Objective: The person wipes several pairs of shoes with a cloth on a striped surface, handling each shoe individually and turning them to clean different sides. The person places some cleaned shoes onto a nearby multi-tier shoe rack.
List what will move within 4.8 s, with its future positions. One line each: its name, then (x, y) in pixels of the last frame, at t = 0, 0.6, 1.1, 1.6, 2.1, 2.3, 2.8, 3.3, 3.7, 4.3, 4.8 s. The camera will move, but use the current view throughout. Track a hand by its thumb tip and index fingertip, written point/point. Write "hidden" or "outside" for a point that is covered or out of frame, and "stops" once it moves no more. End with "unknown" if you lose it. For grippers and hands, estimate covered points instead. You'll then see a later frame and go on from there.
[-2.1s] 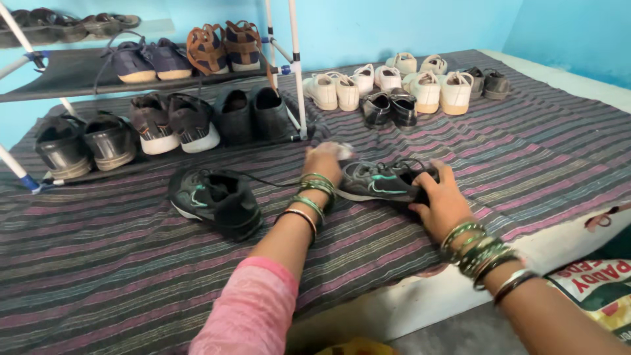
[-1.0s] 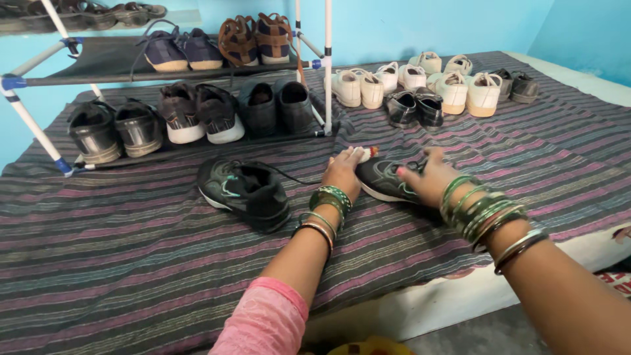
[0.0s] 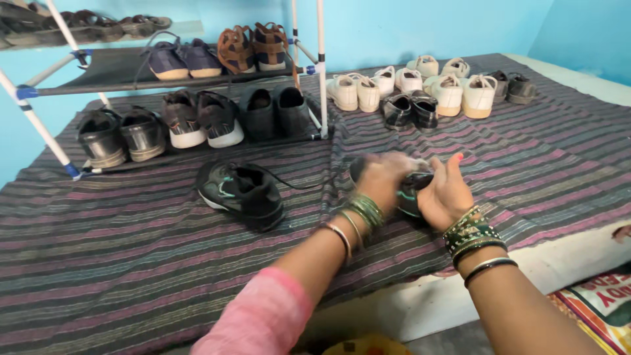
black sneaker with teal logo: (406, 192) (403, 190) (377, 174) (388, 178) (381, 178) (403, 184) (406, 185) (385, 177) (410, 176) (424, 178) (435, 174)
white cloth with orange patch: (416, 165) (377, 156) (397, 151) (429, 155) (419, 156) (369, 148) (378, 150) (415, 159) (369, 137) (389, 146) (406, 145)
left hand: (403, 180)/(409, 163) (392, 176)/(401, 157) (409, 172)/(417, 155) (431, 183)/(439, 171) (419, 180)/(431, 164) (384, 165)/(390, 149) (397, 167)/(403, 153) (427, 179)/(435, 164) (356, 153)/(367, 141) (384, 152)/(398, 134) (392, 162)/(415, 134)
right hand: (460, 151)/(416, 151) (460, 152)/(421, 154) (461, 142)/(421, 148) (464, 142)/(418, 147) (464, 142)/(420, 154) (466, 146)/(427, 150) (460, 148)/(424, 152) (468, 144)/(425, 149) (410, 175)/(415, 152) (409, 213)/(399, 209) (415, 209)/(406, 207)

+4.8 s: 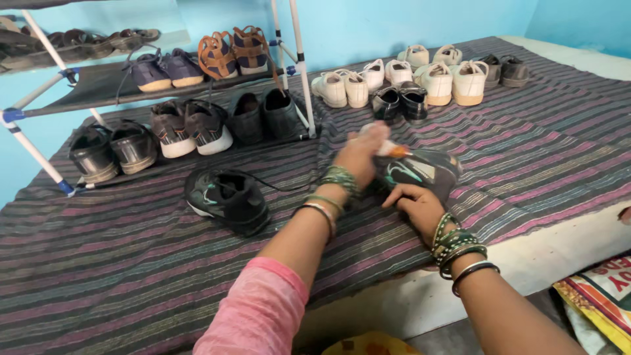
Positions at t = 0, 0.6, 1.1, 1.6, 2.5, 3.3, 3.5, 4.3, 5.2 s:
black sneaker with teal logo: (416, 173) (405, 174) (412, 175) (372, 166) (403, 171) (385, 179) (394, 170) stops
white cloth with orange patch: (385, 145) (373, 145) (398, 154) (453, 179) (373, 141) (340, 155) (348, 152) (382, 130) (471, 167)
left hand: (372, 163)/(392, 133) (366, 149)/(385, 127) (387, 166)/(409, 145) (431, 182)/(451, 174) (366, 159)/(376, 133) (338, 165)/(341, 154) (340, 165)/(344, 152) (376, 138)/(376, 124) (455, 189)/(464, 172)
right hand: (398, 208)/(389, 207) (390, 206)/(382, 210) (394, 208)/(385, 213) (395, 200)/(387, 199) (394, 202)/(385, 203) (398, 221)/(376, 194) (407, 210)/(388, 182) (420, 162)/(428, 154) (446, 182)/(443, 179)

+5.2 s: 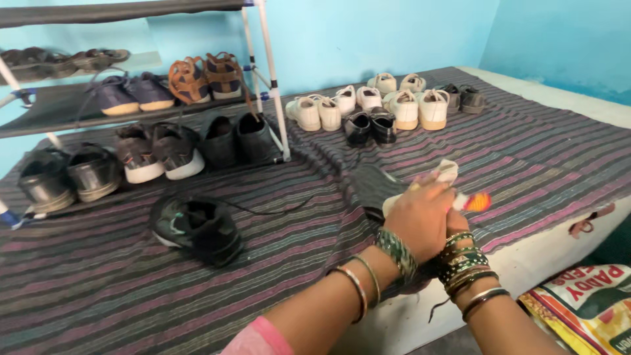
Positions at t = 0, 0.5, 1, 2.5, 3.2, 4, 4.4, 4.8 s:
black sneaker with teal logo: (380, 192) (414, 203) (392, 182) (369, 212) stops
white cloth with orange patch: (452, 185) (413, 172) (426, 171) (323, 156) (396, 140) (396, 168) (431, 127) (365, 168)
left hand: (437, 207)/(445, 190) (405, 189)/(408, 178) (409, 194)/(425, 165) (314, 146)/(316, 150) (376, 156)/(376, 140) (384, 158)/(389, 138) (423, 139)/(426, 114) (349, 164)/(349, 145)
right hand: (427, 198)/(424, 195) (433, 203)/(425, 198) (443, 177)/(430, 179) (407, 201)/(410, 193) (392, 150)/(400, 148) (426, 130)/(430, 134) (433, 132)/(439, 134) (487, 103)/(495, 128)

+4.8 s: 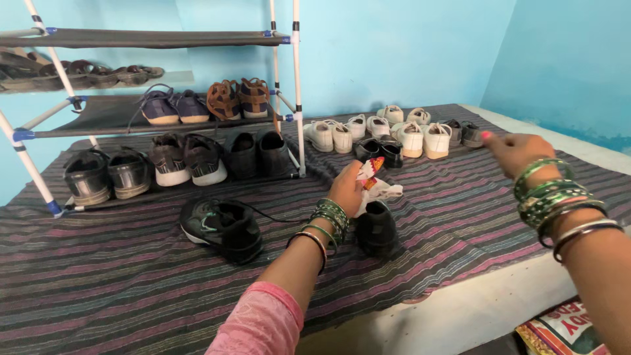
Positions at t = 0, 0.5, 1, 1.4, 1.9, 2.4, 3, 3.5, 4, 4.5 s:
white cloth with orange patch: (375, 185) (342, 187) (351, 194) (350, 194) (354, 194) (343, 193) (221, 159) (228, 164) (243, 175) (190, 171)
left hand: (360, 181)/(361, 165) (331, 184)/(325, 180) (343, 185)/(338, 182) (341, 186)/(336, 183) (347, 187)/(342, 182) (336, 184)/(330, 182) (208, 152)/(202, 146) (217, 166)/(220, 156) (226, 181)/(230, 164) (176, 173)/(172, 169)
right hand: (480, 136)/(487, 158) (410, 160)/(413, 158) (374, 191)/(378, 182) (363, 189)/(361, 185) (381, 202)/(375, 202) (373, 202)/(375, 203) (284, 198)/(277, 190) (258, 174)/(263, 180) (301, 153)/(302, 151) (268, 161)/(260, 156)

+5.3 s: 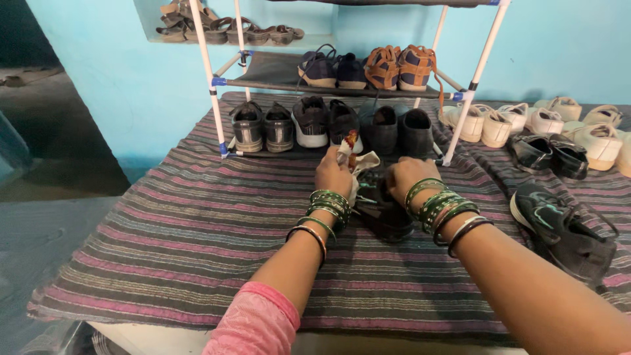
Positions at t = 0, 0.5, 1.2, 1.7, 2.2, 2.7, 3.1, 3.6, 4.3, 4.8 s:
white cloth with orange patch: (355, 162) (361, 155) (385, 170) (389, 165) (396, 168) (359, 180) (381, 176) (368, 174) (352, 174) (359, 177)
left hand: (345, 158)/(344, 150) (356, 157)/(351, 148) (380, 171)/(385, 153) (393, 170)/(393, 156) (405, 181)/(402, 164) (366, 176)/(363, 164) (373, 181)/(372, 170) (351, 179)/(356, 167) (341, 164)/(333, 150) (363, 165)/(357, 158)
right hand: (390, 186)/(392, 184) (382, 188)/(386, 179) (401, 151)/(410, 144) (405, 149)/(410, 141) (400, 149)/(408, 146) (420, 172)/(409, 168) (404, 186)/(396, 186) (399, 187)/(397, 180) (403, 186)/(416, 197) (399, 162)/(395, 153)

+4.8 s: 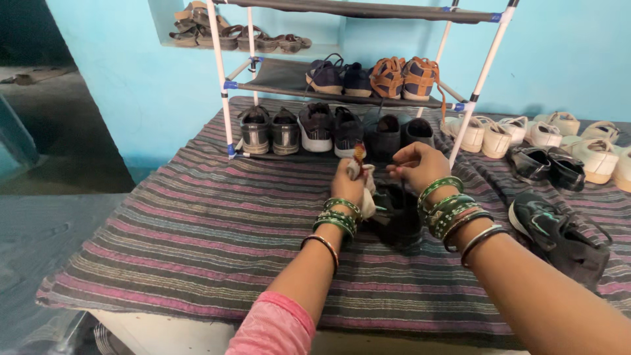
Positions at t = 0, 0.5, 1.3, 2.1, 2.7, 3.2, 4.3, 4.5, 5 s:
black sneaker with teal logo: (557, 237) (557, 237) (557, 237) (557, 237) (557, 237) (574, 260) (592, 262) (584, 261) (599, 225)
black sneaker with teal logo: (392, 214) (392, 214) (392, 214) (392, 214) (392, 214) (393, 219) (579, 244) (572, 247) (590, 238)
white cloth with orange patch: (363, 181) (330, 188) (306, 203) stops
left hand: (367, 170)/(361, 163) (333, 184)/(322, 175) (379, 169)/(383, 164) (382, 174)/(381, 169) (395, 185)/(388, 173) (429, 214)/(426, 196) (517, 254)/(524, 229) (498, 241)/(507, 227) (477, 193)/(494, 182)
right hand: (401, 168)/(397, 160) (396, 199)/(395, 196) (413, 182)/(419, 186) (405, 196)/(400, 187) (409, 187)/(411, 190) (543, 211)/(570, 194) (556, 278)/(577, 253) (558, 275)/(573, 251) (543, 223)/(568, 196)

